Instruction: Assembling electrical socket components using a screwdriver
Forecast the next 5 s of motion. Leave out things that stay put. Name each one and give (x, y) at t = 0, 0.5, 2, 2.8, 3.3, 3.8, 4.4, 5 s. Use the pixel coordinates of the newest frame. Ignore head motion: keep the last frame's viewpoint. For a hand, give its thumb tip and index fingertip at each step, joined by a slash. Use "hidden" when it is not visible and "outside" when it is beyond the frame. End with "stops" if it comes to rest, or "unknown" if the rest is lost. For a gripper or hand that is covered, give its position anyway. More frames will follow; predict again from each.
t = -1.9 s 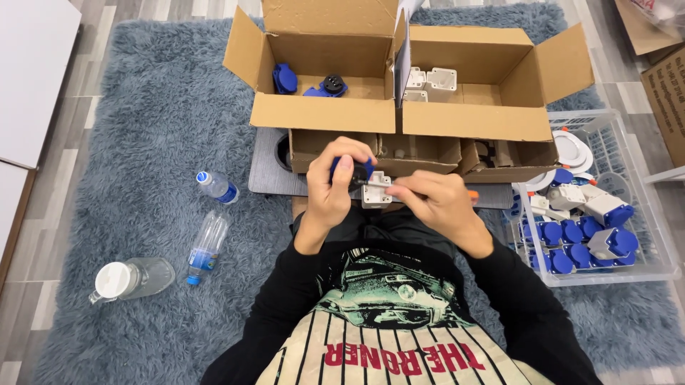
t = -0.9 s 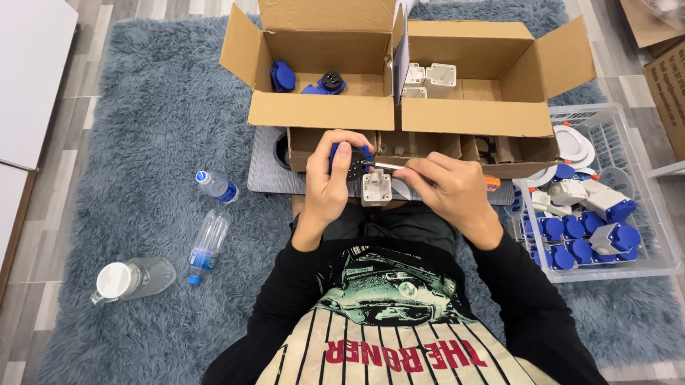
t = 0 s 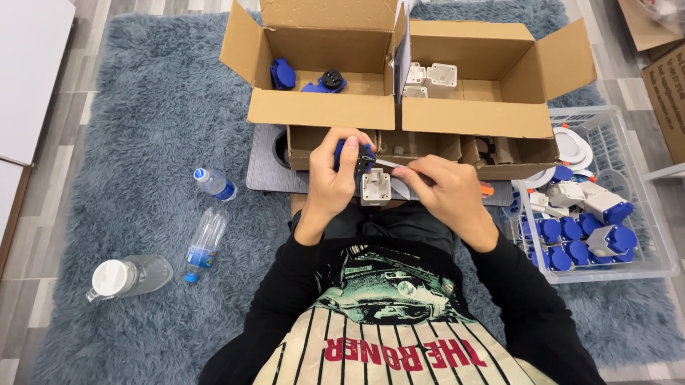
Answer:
blue and black socket with flip lid: (356, 158) (353, 154) (339, 142) (388, 174) (394, 189) stops
screwdriver with orange handle: (426, 174) (426, 175) (430, 172) (422, 205) (425, 213) (435, 202) (446, 191) (429, 210)
left hand: (351, 136)/(365, 144) (344, 133)/(359, 137) (361, 157)/(337, 119) (380, 163)/(400, 153) (378, 158)/(406, 160) (387, 166)/(412, 172) (383, 164)/(410, 177) (386, 178)/(403, 154)
right hand: (398, 167)/(411, 174) (393, 170)/(407, 174) (404, 168)/(413, 170) (377, 195)/(400, 152) (375, 205)/(389, 162) (433, 172)/(410, 165) (403, 197)/(405, 165) (385, 200)/(396, 161)

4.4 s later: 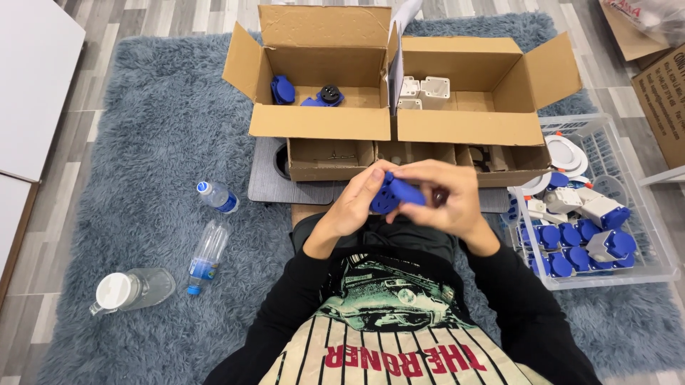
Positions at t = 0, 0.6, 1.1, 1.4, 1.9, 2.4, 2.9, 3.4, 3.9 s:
blue and black socket with flip lid: (392, 195) (388, 191) (386, 185) (389, 189) (388, 176) stops
screwdriver with orange handle: (439, 197) (422, 215) (434, 205) (437, 205) (440, 200) (448, 193) (446, 199) (448, 206) (449, 205)
left hand: (377, 172)/(404, 184) (380, 185)/(396, 163) (402, 204)/(399, 162) (407, 212)/(400, 162) (380, 185)/(387, 151) (397, 201)/(394, 159) (397, 202)/(388, 159) (393, 194)/(390, 156) (391, 196)/(386, 159)
right hand: (398, 204)/(399, 172) (380, 207)/(389, 168) (401, 198)/(401, 163) (401, 195)/(403, 162) (411, 180)/(408, 158) (418, 174)/(412, 156) (413, 183)/(409, 155) (408, 192)/(409, 160) (406, 191)/(408, 160)

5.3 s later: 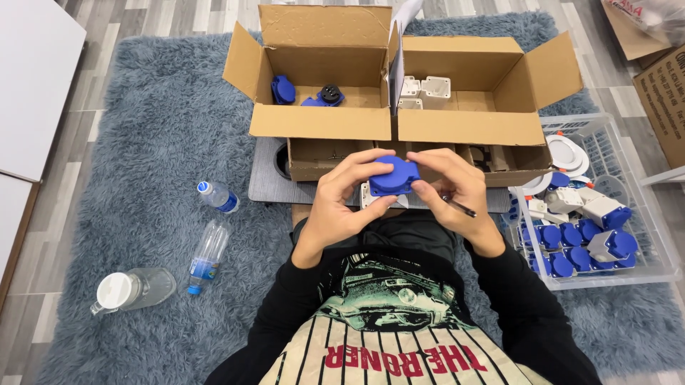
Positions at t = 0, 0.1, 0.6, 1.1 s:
left hand: (395, 199)/(392, 166) (396, 200)/(388, 157) (397, 201)/(385, 151) (390, 196)/(387, 161)

